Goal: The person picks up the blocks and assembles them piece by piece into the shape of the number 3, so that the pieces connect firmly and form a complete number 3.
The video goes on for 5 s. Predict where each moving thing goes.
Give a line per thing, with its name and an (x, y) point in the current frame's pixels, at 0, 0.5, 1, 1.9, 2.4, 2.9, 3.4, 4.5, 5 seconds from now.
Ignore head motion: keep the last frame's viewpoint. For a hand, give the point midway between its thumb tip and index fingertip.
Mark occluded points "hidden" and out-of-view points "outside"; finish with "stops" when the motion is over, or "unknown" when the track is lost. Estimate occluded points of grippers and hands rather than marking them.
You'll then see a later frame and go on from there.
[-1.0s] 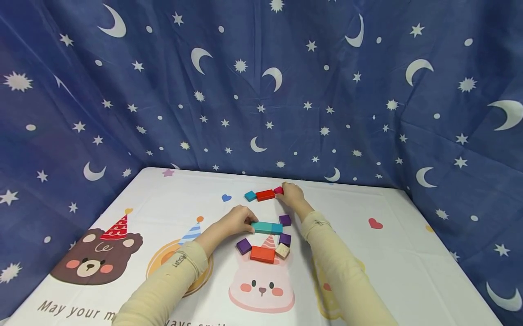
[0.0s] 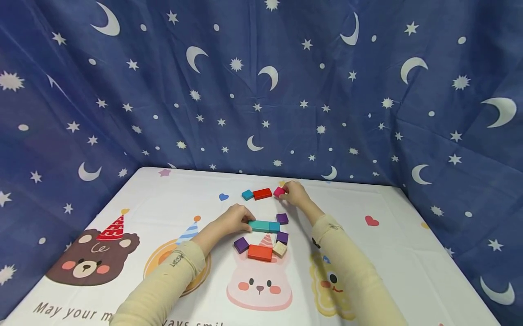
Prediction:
small pink square block: (279, 192) (279, 196) (276, 203) (279, 208) stops
right hand: (281, 194) (280, 198) (278, 203) (281, 207) (281, 208) (281, 208) (281, 208) (283, 209) (283, 204)

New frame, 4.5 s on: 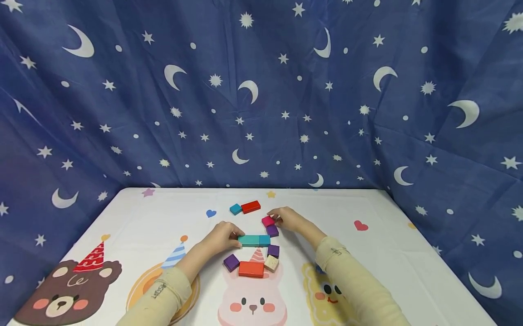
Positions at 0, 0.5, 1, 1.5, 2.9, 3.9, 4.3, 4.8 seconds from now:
left hand: (243, 240) (242, 240) (242, 240) (242, 240) (233, 206) (236, 211) (234, 209) (234, 206)
right hand: (271, 220) (271, 215) (271, 214) (269, 211) (248, 207) (248, 208) (248, 208) (253, 203)

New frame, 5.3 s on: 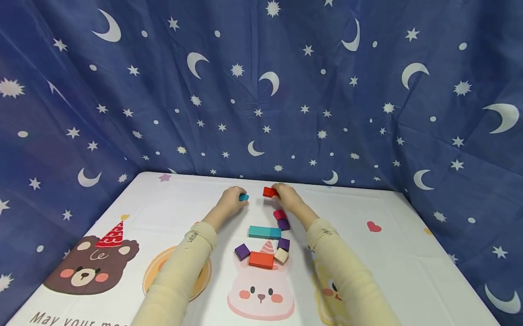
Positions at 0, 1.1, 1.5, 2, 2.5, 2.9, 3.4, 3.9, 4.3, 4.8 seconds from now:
red rectangular block: (271, 192) (274, 196) (275, 196) (270, 198) (267, 198) (264, 201) (263, 204) stops
small teal square block: (244, 197) (237, 204) (235, 205) (236, 206) (236, 206) (237, 206) stops
left hand: (246, 198) (239, 205) (238, 205) (239, 206) stops
right hand: (271, 193) (274, 197) (274, 196) (270, 199) (267, 200) (265, 203) (263, 206) stops

